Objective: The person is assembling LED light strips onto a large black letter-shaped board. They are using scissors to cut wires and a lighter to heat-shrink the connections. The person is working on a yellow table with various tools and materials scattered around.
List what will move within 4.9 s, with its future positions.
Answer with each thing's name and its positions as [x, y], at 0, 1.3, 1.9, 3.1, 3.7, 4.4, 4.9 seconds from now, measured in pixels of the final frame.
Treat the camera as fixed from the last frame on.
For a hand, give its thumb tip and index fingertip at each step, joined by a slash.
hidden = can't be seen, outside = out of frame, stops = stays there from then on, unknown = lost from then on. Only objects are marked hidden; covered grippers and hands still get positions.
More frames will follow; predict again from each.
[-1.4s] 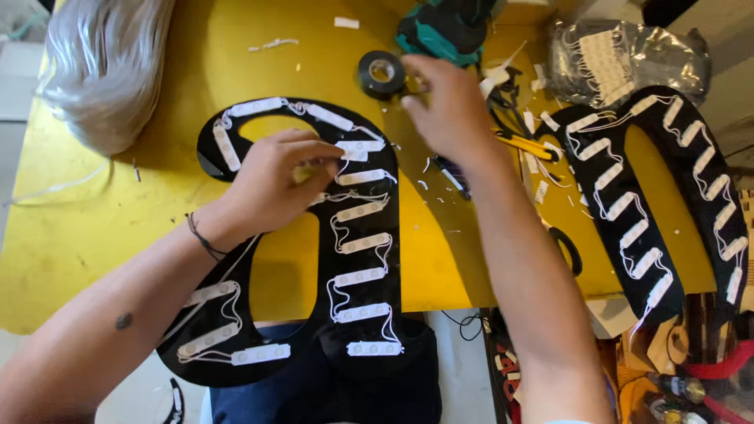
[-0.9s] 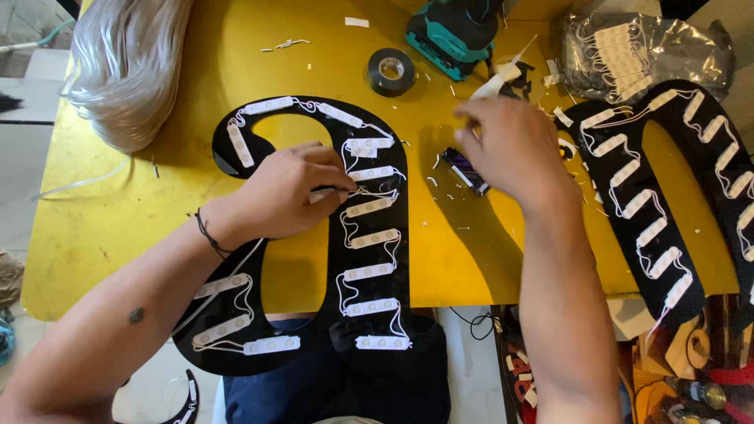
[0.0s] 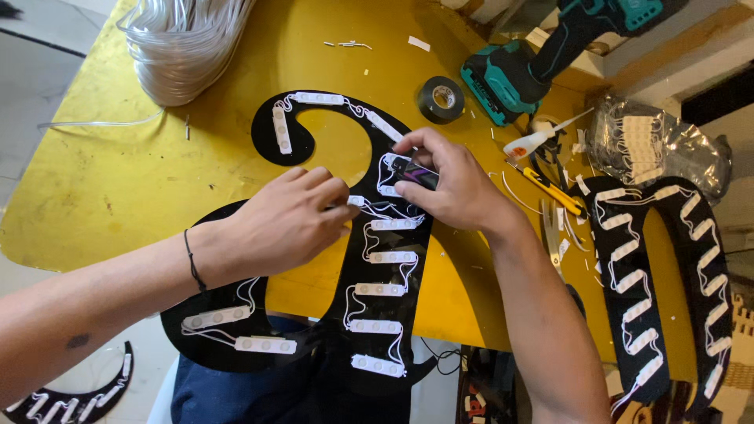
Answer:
black and purple lighter: [416, 174] [409, 183] [404, 189] [414, 166] [401, 181] [399, 181] [408, 181]
left hand: [351, 229]/[348, 215] [349, 204]/[343, 211] [359, 203]/[348, 210] [355, 195]/[346, 208] [357, 193]/[343, 212] [360, 201]/[353, 207] [361, 201]/[349, 204]
right hand: [399, 191]/[391, 151] [411, 174]/[395, 173] [402, 187]/[391, 189] [393, 170]/[404, 166] [398, 199]/[390, 167] [399, 205]/[374, 151] [410, 203]/[381, 150]

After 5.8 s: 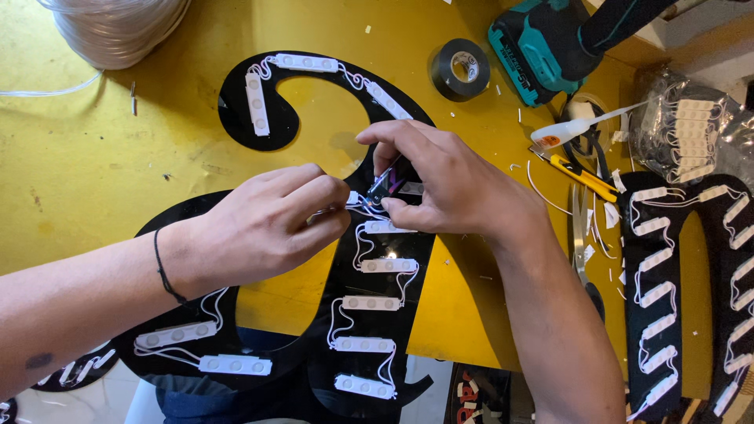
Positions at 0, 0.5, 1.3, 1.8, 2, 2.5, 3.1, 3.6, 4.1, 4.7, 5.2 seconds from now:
roll of black electrical tape: [461, 69] [461, 69] [461, 69] [461, 69] [461, 70] outside outside outside outside outside outside
black and purple lighter: [386, 184] [405, 179] [520, 166] [516, 190] [515, 199] [512, 220] stops
black-handled scissors: [580, 257] [580, 257] [580, 257] [580, 257] [580, 257] [580, 257] [580, 257] [580, 257] [580, 257] [590, 357] [610, 349]
left hand: [346, 211]/[332, 218] [346, 212]/[333, 210] [347, 207]/[343, 201] [322, 163]/[327, 159] [321, 154]/[323, 150] outside outside outside outside outside outside
right hand: [394, 199]/[362, 141] [404, 202]/[378, 141] [500, 173]/[501, 139] [470, 124]/[492, 78] [445, 99]/[458, 76] outside outside outside outside [597, 371]/[619, 351] [603, 364]/[608, 325]

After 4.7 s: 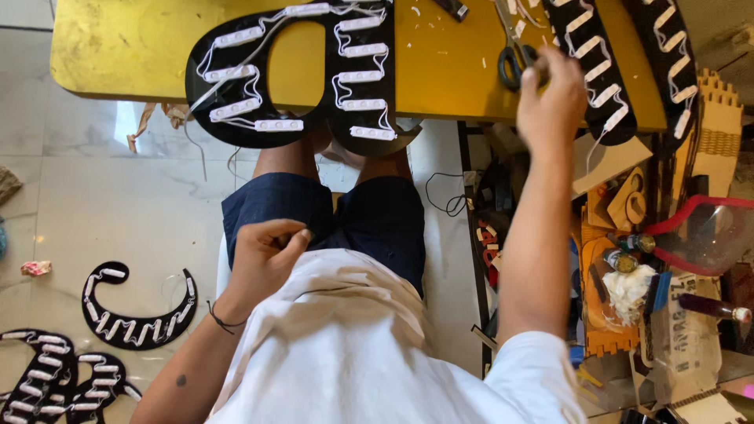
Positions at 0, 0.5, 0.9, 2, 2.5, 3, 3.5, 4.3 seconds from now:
roll of black electrical tape: [283, 240] [258, 248] [250, 248] [250, 246] [263, 241] [266, 254] [269, 246] [251, 242]
black-handled scissors: [514, 42] [539, 51] [350, 283] [342, 268] [349, 269] [368, 288] [363, 266] [459, 227]
short strip of black tape: [323, 231] [302, 229] [288, 230] hidden hidden hidden [315, 224] hidden
left hand: [306, 231]/[306, 246] [285, 240]/[287, 251] [277, 234]/[281, 242] [279, 229]/[290, 242] [293, 250]/[292, 246] [299, 251]/[305, 257] [300, 239]/[304, 243] [283, 228]/[284, 237]
right hand: [531, 70]/[541, 48] [546, 85]/[542, 57] [372, 320]/[339, 298] [342, 308]/[333, 261] [343, 294]/[342, 265] [385, 322]/[357, 299] [369, 307]/[363, 254] [434, 245]/[442, 196]

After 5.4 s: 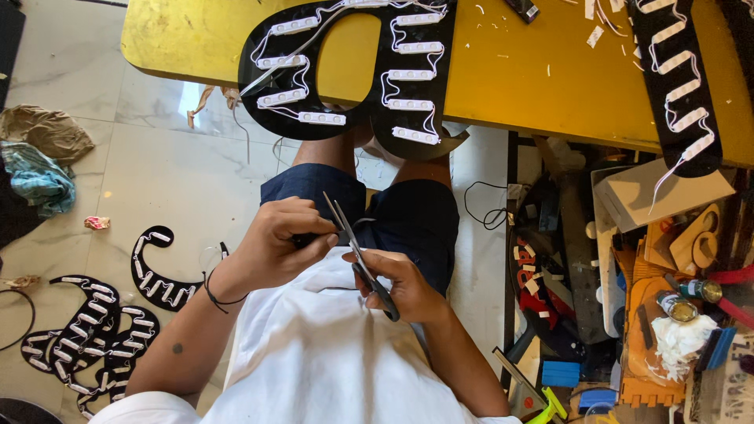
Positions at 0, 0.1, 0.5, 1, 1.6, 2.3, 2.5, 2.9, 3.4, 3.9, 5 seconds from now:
roll of black electrical tape: [302, 239] [302, 239] [295, 215] [326, 90] outside outside stops
black-handled scissors: [358, 254] [359, 254] [395, 239] [437, 219] [466, 132] [524, 69] [568, 55] [574, 61] stops
short strip of black tape: hidden hidden hidden hidden [459, 77] hidden hidden hidden outside outside outside
left hand: [335, 234]/[342, 240] [335, 234]/[343, 240] [324, 213]/[333, 213] unknown
right hand: [368, 304]/[345, 256] [365, 302]/[346, 254] [393, 288]/[388, 234] [436, 263]/[449, 201] [470, 160]/[482, 92] [522, 105]/[548, 48] [561, 81]/[593, 51] outside outside outside outside

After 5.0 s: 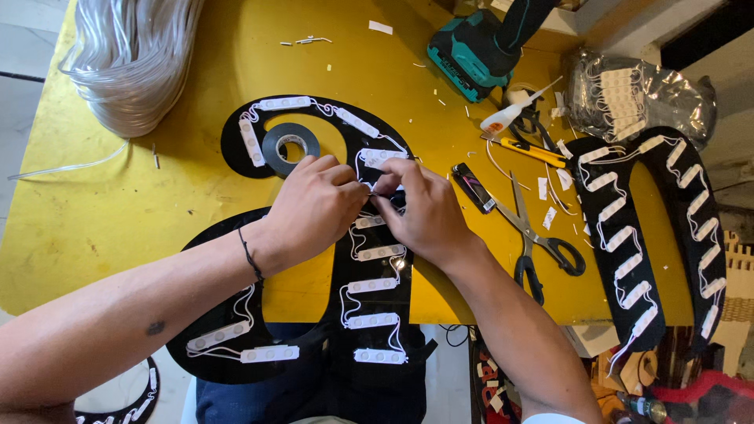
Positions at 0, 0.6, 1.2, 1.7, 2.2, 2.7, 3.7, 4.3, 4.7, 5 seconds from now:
short strip of black tape: [379, 196] [380, 194] [376, 187] [372, 190] [370, 183] [366, 197] [367, 191] stops
right hand: [379, 198]/[378, 170] [382, 202]/[388, 168] [375, 196]/[379, 186] [373, 198]/[377, 188] [375, 193]/[377, 176] [371, 198]/[364, 195] [375, 200]/[371, 192] [370, 200]/[372, 201] [373, 195]/[379, 199] [374, 192]/[380, 197]

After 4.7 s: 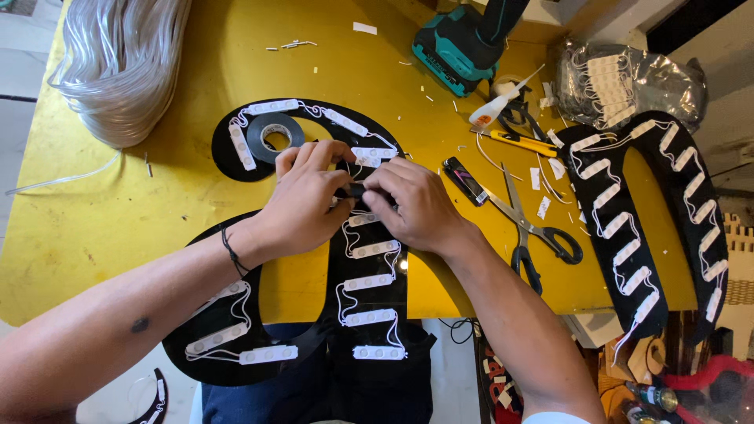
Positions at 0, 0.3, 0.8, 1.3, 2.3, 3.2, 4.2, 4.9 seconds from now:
short strip of black tape: [355, 191] [359, 188] [362, 194] [367, 199] [360, 195] [364, 194] [370, 196] hidden
left hand: [348, 206]/[345, 196] [350, 205]/[345, 201] [352, 205]/[348, 199] [356, 198]/[360, 194] [351, 196]/[362, 178] [351, 200]/[360, 186] [357, 194]/[365, 194] [364, 193]/[358, 192]
right hand: [363, 191]/[370, 195] [364, 189]/[370, 194] [371, 188]/[377, 196] [378, 200]/[377, 197] [364, 191]/[370, 198] [370, 189]/[376, 192] [384, 199]/[384, 195] [377, 199]/[383, 195]

